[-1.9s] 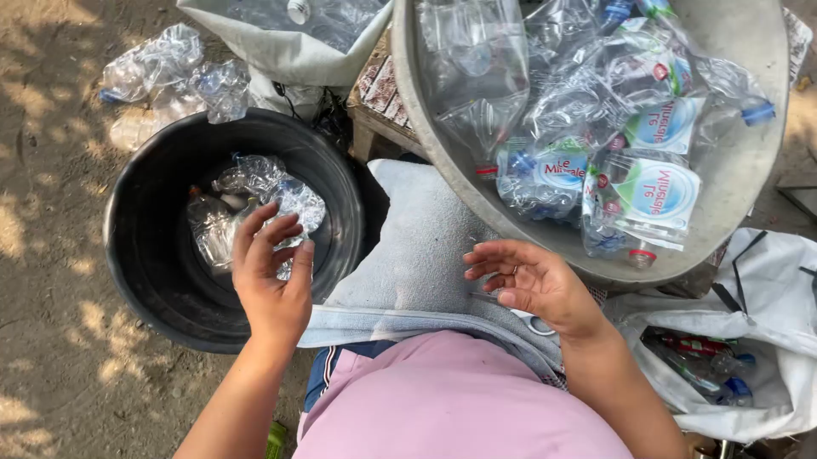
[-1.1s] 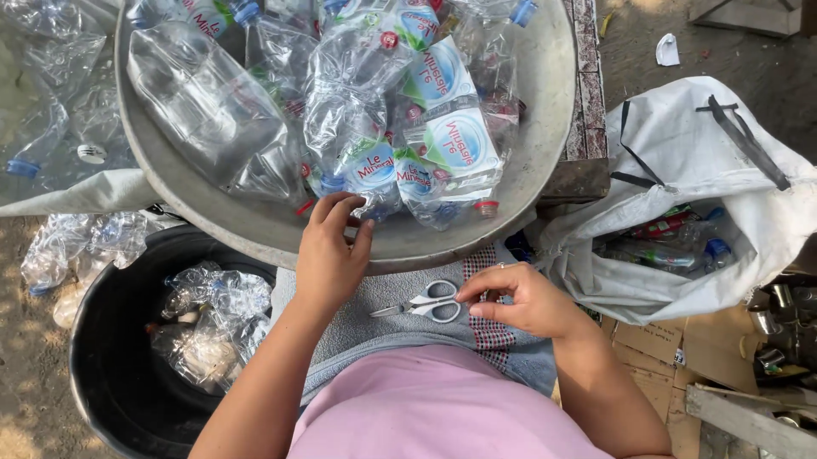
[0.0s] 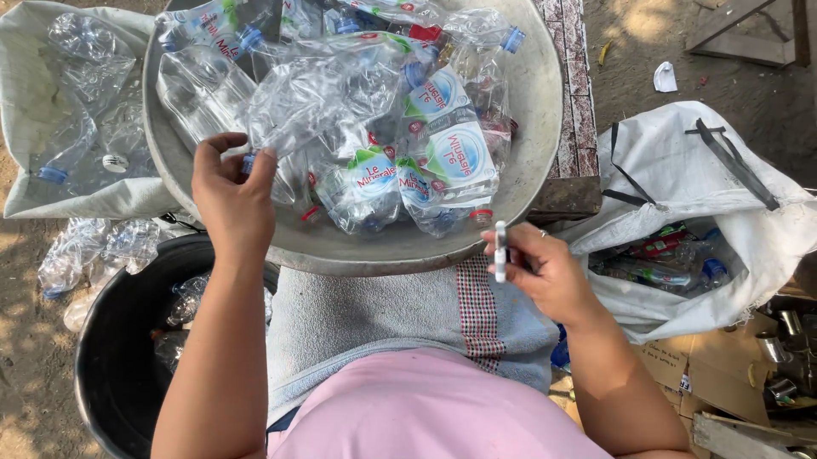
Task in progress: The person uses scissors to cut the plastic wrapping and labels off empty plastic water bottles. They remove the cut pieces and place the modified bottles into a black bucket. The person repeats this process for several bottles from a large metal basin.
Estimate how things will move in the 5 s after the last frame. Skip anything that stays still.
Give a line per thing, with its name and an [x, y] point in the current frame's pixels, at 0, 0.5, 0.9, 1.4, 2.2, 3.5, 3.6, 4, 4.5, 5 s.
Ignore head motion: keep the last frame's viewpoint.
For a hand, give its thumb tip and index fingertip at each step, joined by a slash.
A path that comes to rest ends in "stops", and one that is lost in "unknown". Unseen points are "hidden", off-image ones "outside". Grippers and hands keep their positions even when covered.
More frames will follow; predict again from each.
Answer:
white-handled scissors: [500, 251] [513, 86] [493, 102] [480, 126] [501, 134] [411, 181] [409, 182] [401, 194] [378, 186] [380, 186]
clear bottle with blue neck ring: [332, 92] [257, 56] [315, 47] [444, 63] [454, 81] [308, 58] [308, 58] [307, 56] [289, 81] [288, 84]
Le Minerale plastic label: [389, 70] [367, 7] [387, 136] [410, 129] [417, 112] [320, 111] [322, 111] [320, 110] [301, 109] [300, 107]
left hand: [267, 150]/[245, 141] [189, 104]/[150, 109] [171, 58]/outside [408, 181]/[387, 155] [403, 160]/[382, 122] [300, 141]/[292, 130] [302, 144]/[295, 133] [304, 144]/[295, 132] [289, 140]/[286, 124] [280, 138]/[280, 123]
right hand: [490, 271]/[484, 241] [467, 103]/[519, 56] [462, 120]/[487, 100] [442, 135]/[465, 128] [435, 140]/[466, 109] [411, 222]/[365, 198] [415, 227]/[360, 200] [402, 243]/[363, 214] [394, 212]/[381, 233] [390, 216]/[388, 221]

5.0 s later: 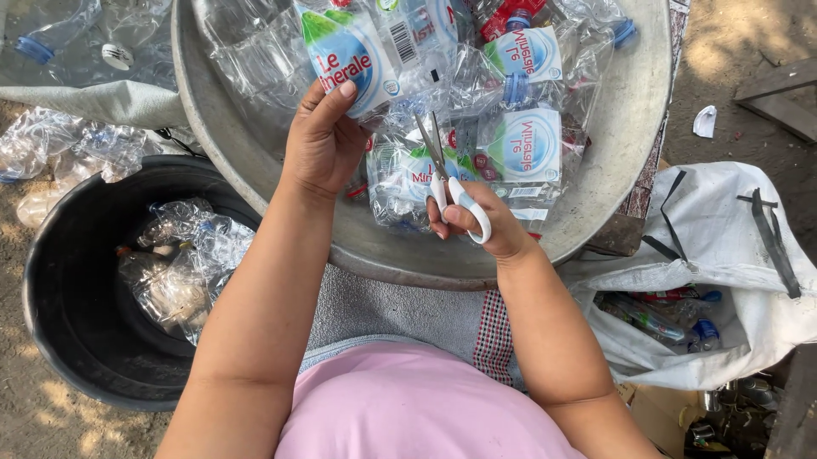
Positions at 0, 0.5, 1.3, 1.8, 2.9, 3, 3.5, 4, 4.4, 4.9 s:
white-handled scissors: [444, 180] [446, 170] [443, 164] [446, 164] [452, 159] [453, 159] [461, 155] [463, 153] [469, 148] [477, 148]
clear bottle with blue neck ring: [373, 28] [412, 33] [405, 28] [412, 31] [423, 33] [425, 32] [437, 40] [443, 46] [447, 52] [458, 63]
Le Minerale plastic label: [370, 57] [403, 74] [398, 73] [406, 78] [418, 90] [419, 89] [426, 101] [429, 108] [434, 114] [438, 123]
left hand: [346, 91]/[348, 73] [378, 109]/[375, 95] [378, 110]/[374, 94] [382, 118]/[379, 100] [400, 132]/[394, 111] [401, 134]/[395, 112] [407, 145]/[403, 123] [412, 151]/[409, 128] [415, 157]/[414, 133] [419, 163]/[420, 140]
right hand: [447, 215]/[436, 216] [439, 197]/[436, 210] [432, 193]/[441, 214] [433, 195]/[439, 214] [445, 185]/[441, 205] [446, 185]/[440, 205] [458, 180]/[447, 202] [458, 178]/[451, 201] [463, 178]/[451, 198] [472, 172]/[456, 195]

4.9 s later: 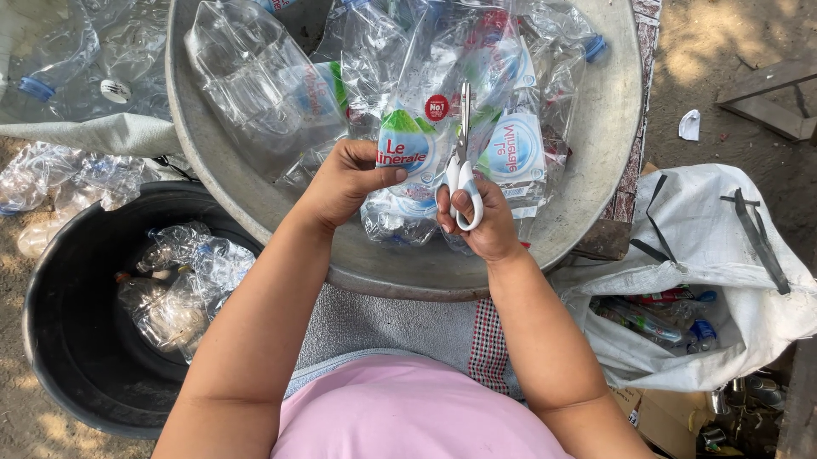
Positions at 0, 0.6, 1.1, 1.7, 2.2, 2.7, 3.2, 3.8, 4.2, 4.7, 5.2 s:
white-handled scissors: [461, 162] [466, 159] [462, 221] hidden hidden hidden hidden hidden hidden hidden hidden
clear bottle with blue neck ring: [437, 83] [421, 68] [393, 52] [431, 52] [436, 62] [436, 67] [440, 69] [453, 76] [455, 80] [450, 70] [476, 73]
Le Minerale plastic label: [421, 140] [409, 122] [389, 101] [424, 133] [428, 121] [429, 126] [433, 128] [444, 131] [446, 133] [457, 127] [466, 132]
left hand: [406, 179]/[405, 157] [397, 158]/[393, 138] [373, 134]/[368, 118] [400, 187]/[395, 152] [396, 165]/[396, 138] [408, 189]/[403, 148] [405, 194]/[402, 146] [404, 200]/[401, 155] [403, 201]/[400, 158] [392, 191]/[391, 144] [407, 170]/[371, 88]
right hand: [457, 185]/[444, 207] [446, 191]/[438, 196] [493, 233]/[495, 226] [441, 158]/[487, 132] [449, 163]/[465, 162] [447, 168]/[471, 163] [484, 159]/[482, 164] [496, 158]/[510, 147] [488, 156]/[492, 166] [521, 156]/[513, 153] [459, 176]/[487, 135]

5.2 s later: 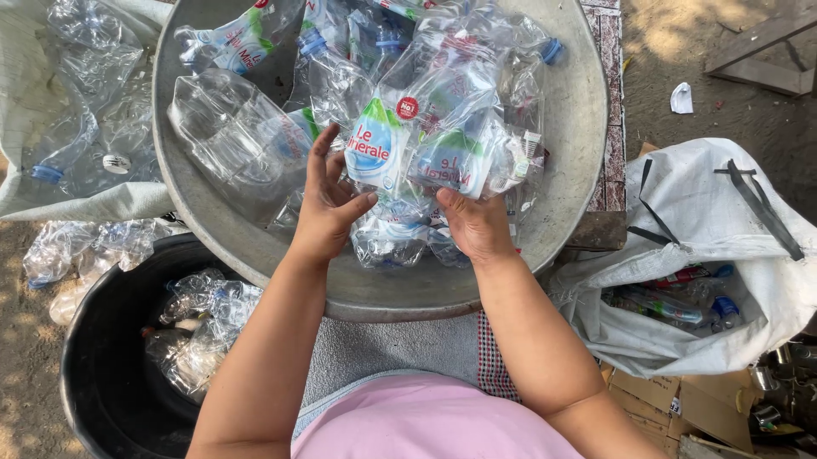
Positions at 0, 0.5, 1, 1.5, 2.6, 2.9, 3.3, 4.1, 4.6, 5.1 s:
clear bottle with blue neck ring: [434, 92] [454, 94] [432, 97] [454, 112] [368, 94] [333, 98] [300, 98] [261, 193] [195, 367] [171, 415]
Le Minerale plastic label: [434, 150] [442, 149] [426, 143] [435, 142] [451, 140] [454, 131] [449, 160] stops
left hand: [383, 197]/[335, 125] [436, 220]/[340, 125] [415, 188]/[365, 167] [383, 175]/[330, 166] [324, 168]/[364, 167] [296, 168]/[349, 163] [278, 168]/[327, 156] [245, 336]/[253, 318] [190, 443]/[235, 452] [284, 335]/[261, 317]
right hand: [438, 192]/[459, 148] [443, 202]/[458, 171] [445, 186]/[441, 180] [467, 176]/[461, 167] [470, 184]/[478, 183] [481, 168]/[485, 173] [489, 267]/[458, 272] [405, 281]/[381, 239] [301, 417]/[269, 370] [349, 308]/[333, 265]

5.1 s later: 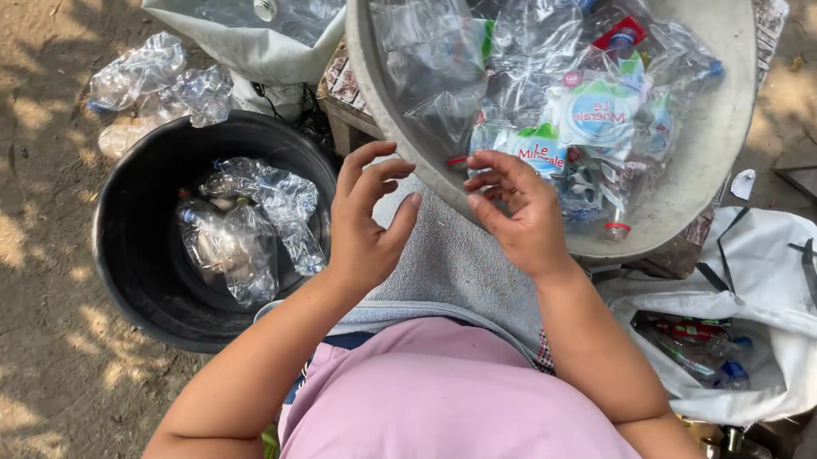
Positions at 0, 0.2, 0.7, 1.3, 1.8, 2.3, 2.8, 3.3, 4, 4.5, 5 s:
white-handled scissors: [581, 189] [581, 189] [581, 189] [581, 189] [581, 189] [581, 189] [581, 189] [581, 189] [581, 189] [592, 170] [572, 173]
large clear bottle with red neck ring: [434, 66] [434, 66] [414, 39] [391, 25] [385, 165] [381, 163] [444, 186] [201, 179] [241, 199] stops
crushed bottle with Le Minerale label: [523, 140] [523, 140] [523, 140] [523, 140] [523, 140] [523, 140] [523, 140] [523, 140] [523, 140] [499, 124] [497, 110]
left hand: [417, 193]/[412, 164] [465, 160]/[477, 137] [470, 136]/[468, 144] [438, 32]/outside [294, 165]/[289, 100] [326, 204]/[310, 128] [469, 254]/[472, 237] [38, 214]/[58, 215] [447, 157]/[439, 114] [475, 130]/[443, 107] [465, 107]/[436, 92]
right hand: [469, 200]/[476, 154] [537, 186]/[543, 166] [538, 194]/[543, 179] [524, 204]/[565, 154] [577, 192]/[565, 143] [518, 199]/[532, 159] [505, 147]/[526, 136] [416, 214]/[409, 154] [578, 225]/[591, 194] [600, 191]/[595, 176] [594, 177]/[582, 176]

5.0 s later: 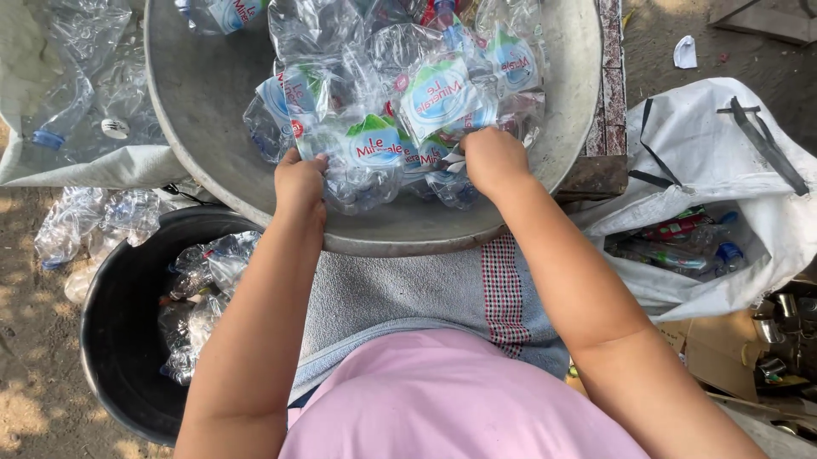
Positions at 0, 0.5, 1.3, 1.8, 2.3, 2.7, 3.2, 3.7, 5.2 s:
white-handled scissors: [457, 159] [455, 127] [497, 126] [478, 143] [444, 142] [454, 138] [456, 133] [462, 159] [455, 155]
crushed bottle with Le Minerale label: [357, 138] [322, 120] [358, 109] [368, 124] [370, 131] [382, 138] [386, 143] [381, 151] [368, 152]
light blue towel with checkered stripe: [411, 293] [411, 293] [411, 293] [411, 293] [411, 293] [411, 293] [411, 293] [411, 293] [447, 337]
left hand: [324, 151]/[299, 147] [302, 140]/[280, 128] [321, 142]/[310, 122] [329, 149]/[318, 128] [327, 155]/[321, 141] [335, 154]/[326, 133] [344, 161]/[320, 140] [349, 167]/[312, 145] [291, 438]/[291, 412]
right hand: [479, 154]/[471, 156] [475, 156]/[477, 145] [481, 171]/[495, 155] [464, 178]/[475, 174] [457, 181]/[467, 174] [467, 176]/[476, 175] [465, 176]/[479, 170] [478, 180]/[484, 166] [709, 375]/[700, 361]

